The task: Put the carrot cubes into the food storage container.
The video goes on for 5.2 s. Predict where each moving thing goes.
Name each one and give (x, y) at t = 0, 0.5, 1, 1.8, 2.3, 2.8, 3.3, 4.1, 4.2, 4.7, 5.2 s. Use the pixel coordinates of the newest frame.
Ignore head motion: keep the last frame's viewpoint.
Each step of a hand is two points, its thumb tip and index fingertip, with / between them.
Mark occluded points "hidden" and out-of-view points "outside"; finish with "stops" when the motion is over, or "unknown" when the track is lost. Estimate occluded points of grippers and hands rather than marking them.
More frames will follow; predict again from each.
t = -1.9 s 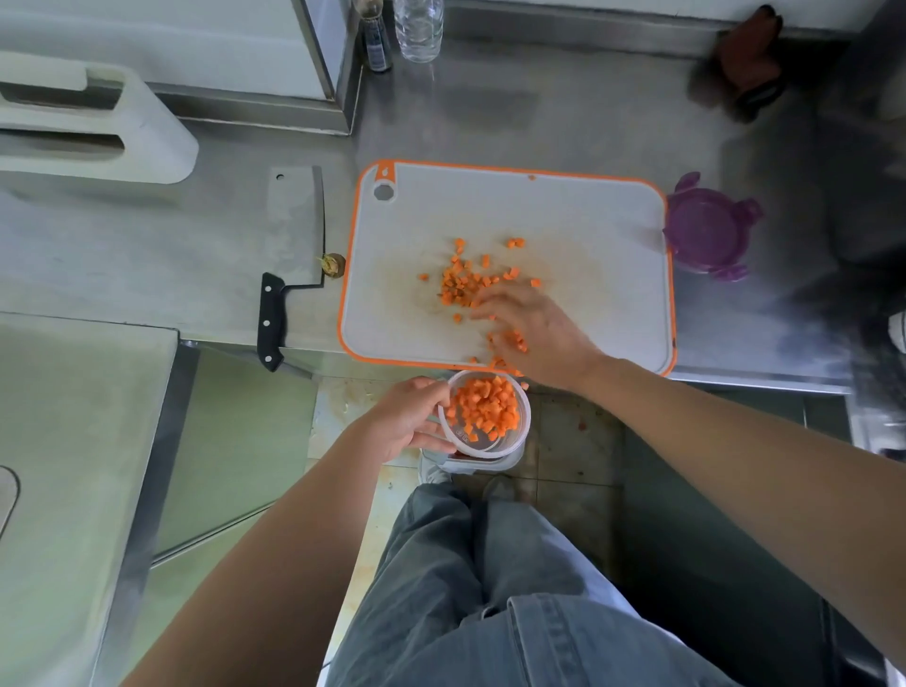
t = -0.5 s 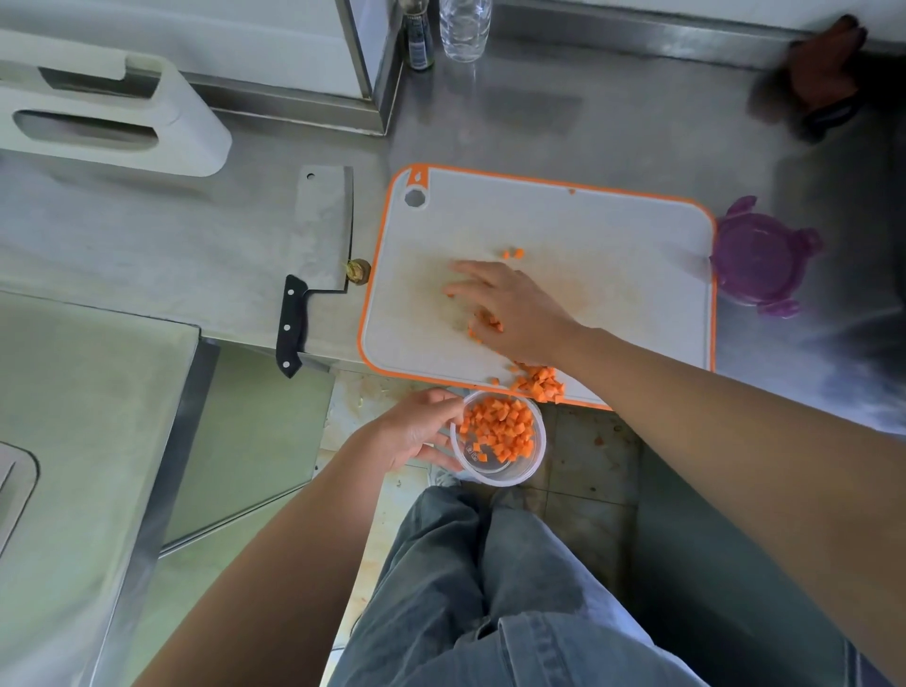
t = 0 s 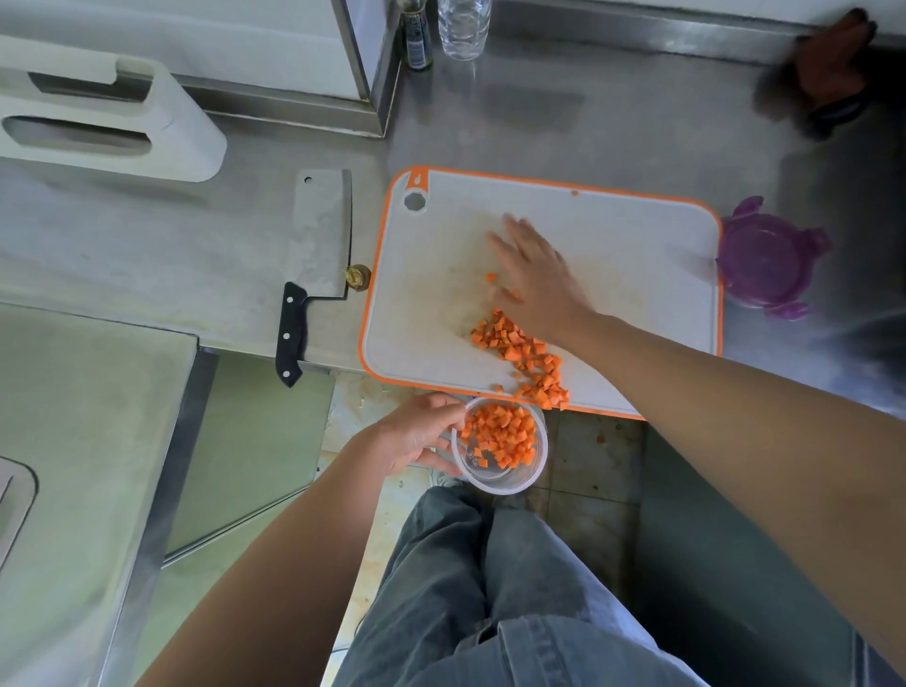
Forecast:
diced carrot cubes: (520, 354) (512, 361) (508, 367) (516, 375) (510, 385) (504, 407) (504, 427) (502, 431) stops
right hand: (497, 287)/(490, 241) (481, 333)/(459, 299) (501, 363)/(479, 332) (548, 414)/(539, 364) (565, 418)/(545, 378) (516, 383)/(494, 341) (537, 361)/(520, 314) (487, 362)/(460, 321) (481, 377)/(458, 345) (519, 375)/(501, 329) (540, 418)/(517, 373)

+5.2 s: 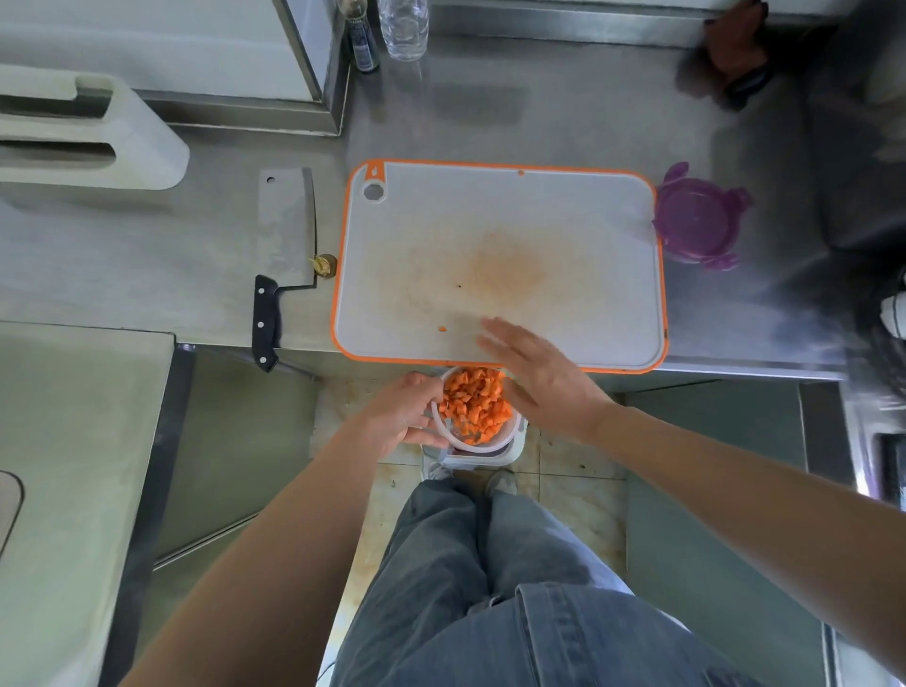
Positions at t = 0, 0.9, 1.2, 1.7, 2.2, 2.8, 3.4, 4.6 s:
clear round food container: (476, 408) (467, 409) (487, 427) (516, 305) (585, 228) (587, 233) (590, 235) (590, 242)
purple snap-on lid: (697, 218) (697, 218) (697, 218) (697, 218) (697, 218) (729, 201) (710, 247) (588, 238)
diced carrot cubes: (474, 402) (463, 407) (487, 421) (517, 297) (586, 222) (587, 236) stops
left hand: (444, 399)/(447, 395) (438, 399)/(436, 393) (449, 415)/(455, 411) (478, 300)/(476, 298) (545, 230)/(557, 213) (553, 234)/(550, 232) (553, 228)/(550, 228) (566, 239)/(552, 240)
right hand: (505, 377)/(481, 338) (484, 399)/(449, 394) (522, 345)/(495, 343) (638, 273)/(607, 257) (631, 225)/(612, 217) (674, 240)/(665, 228) (667, 273)/(661, 265) (620, 223)/(628, 221)

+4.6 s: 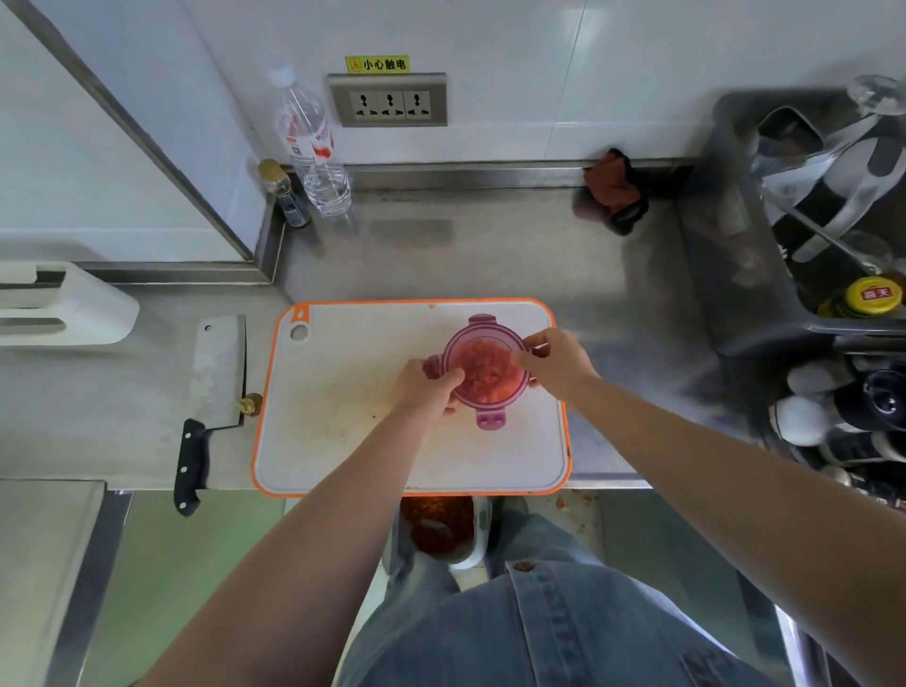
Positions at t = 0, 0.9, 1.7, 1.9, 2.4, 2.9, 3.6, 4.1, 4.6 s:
left hand: (462, 372)/(452, 372) (475, 376)/(457, 327) (462, 393)/(475, 353) (482, 392)/(462, 340) (488, 374)/(420, 349) (480, 366)/(452, 364) (483, 372)/(461, 374) stops
right hand: (511, 353)/(522, 348) (498, 357)/(487, 340) (505, 354)/(503, 309) (506, 370)/(507, 324) (517, 360)/(546, 375) (514, 365)/(523, 383) (486, 400)/(480, 320) (486, 392)/(480, 322) (471, 431)/(497, 318)

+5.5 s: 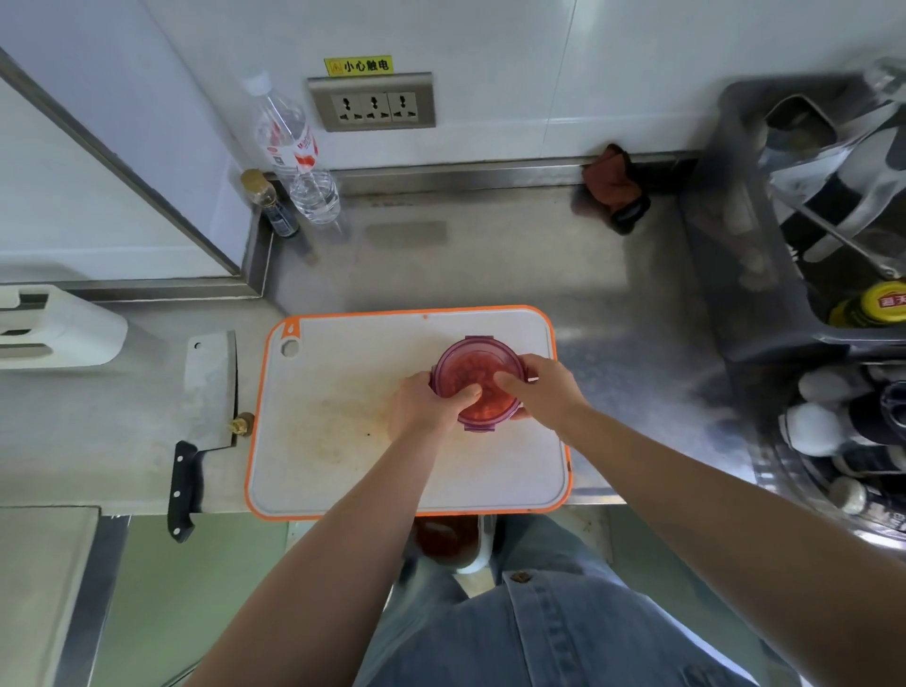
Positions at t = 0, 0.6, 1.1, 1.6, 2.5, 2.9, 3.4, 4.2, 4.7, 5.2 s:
clear round food container: (478, 384) (637, 360) (626, 367) stops
purple snap-on lid: (478, 381) (642, 351) (635, 361) stops
white cutting board with orange rim: (408, 409) (408, 409) (408, 409) (408, 409) (408, 409) (408, 409) (408, 409) (408, 409) (415, 409) (492, 389)
diced carrot cubes: (478, 382) (636, 356) (627, 365) stops
left hand: (480, 381)/(449, 382) (451, 393)/(454, 398) (359, 373)/(352, 343) (390, 395)/(398, 365) (358, 437)/(343, 403) (341, 451)/(323, 412) (377, 469)/(378, 421) (323, 448)/(314, 403) (311, 449)/(291, 415) (373, 428)/(358, 392)
right hand: (495, 375)/(499, 370) (650, 359)/(649, 376) (468, 362)/(474, 326) (422, 381)/(411, 356) (408, 434)/(420, 392) (431, 436)/(453, 392) (398, 444)/(403, 398) (401, 447)/(416, 397) (416, 458)/(443, 402) (496, 427)/(520, 374)

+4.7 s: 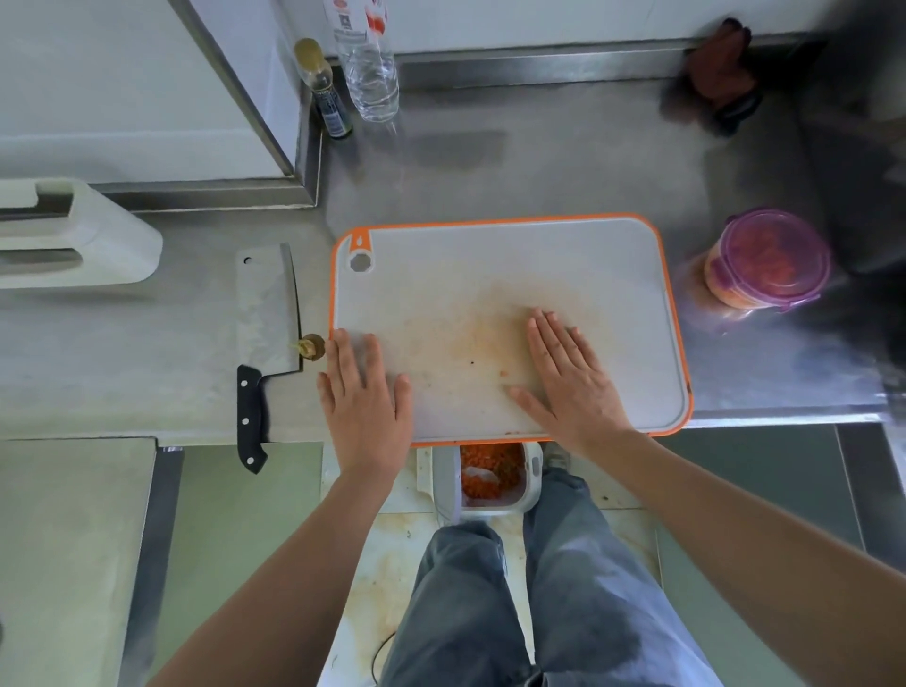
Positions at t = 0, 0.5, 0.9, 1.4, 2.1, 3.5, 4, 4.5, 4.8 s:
white cutting board with orange rim: (507, 329) (595, 305) (598, 305) (593, 308) (591, 310) (585, 309) (587, 331) (590, 353) (590, 353)
left hand: (395, 372)/(365, 337) (465, 348)/(442, 309) (457, 361)/(434, 319) (469, 374)/(446, 324) (469, 372)/(447, 321) (477, 395)/(472, 343) (471, 437)/(468, 383) (475, 486)/(516, 492) (489, 439)/(543, 450)
right hand: (513, 381)/(537, 321) (604, 346)/(625, 289) (531, 370)/(555, 317) (535, 385)/(564, 332) (603, 422)/(644, 389) (543, 397)/(538, 346) (563, 409)/(584, 355) (553, 406)/(537, 357) (566, 420)/(539, 379)

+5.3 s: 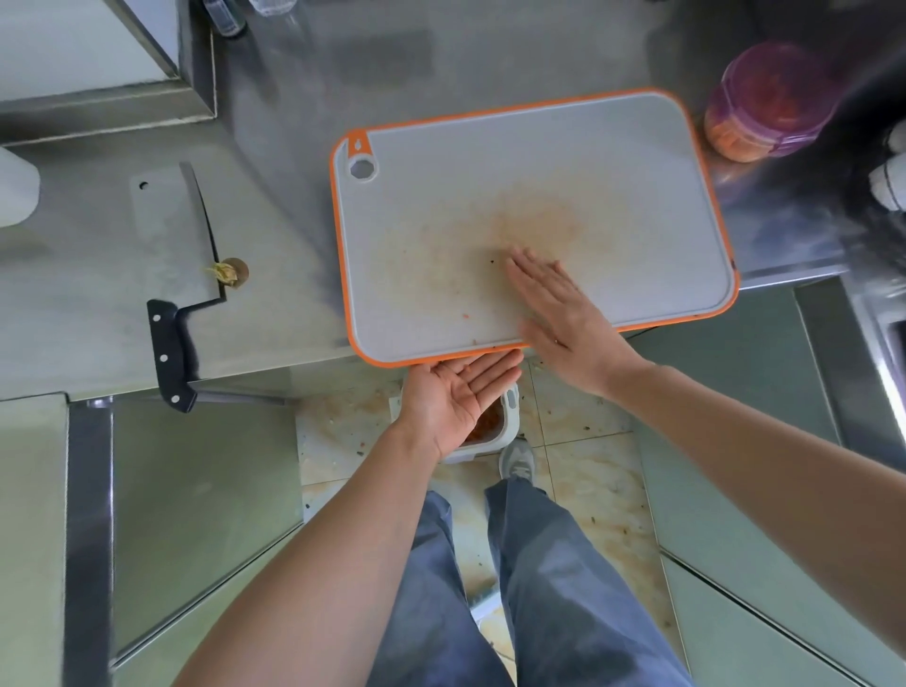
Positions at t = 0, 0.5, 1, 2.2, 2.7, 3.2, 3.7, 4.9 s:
left hand: (458, 342)/(508, 349) (451, 344)/(495, 346) stops
right hand: (522, 314)/(508, 265) (510, 366)/(473, 339) (513, 346)/(475, 324) (505, 330)/(479, 294) (501, 357)/(466, 345) (507, 337)/(466, 316) (506, 338)/(461, 319) (495, 341)/(474, 352)

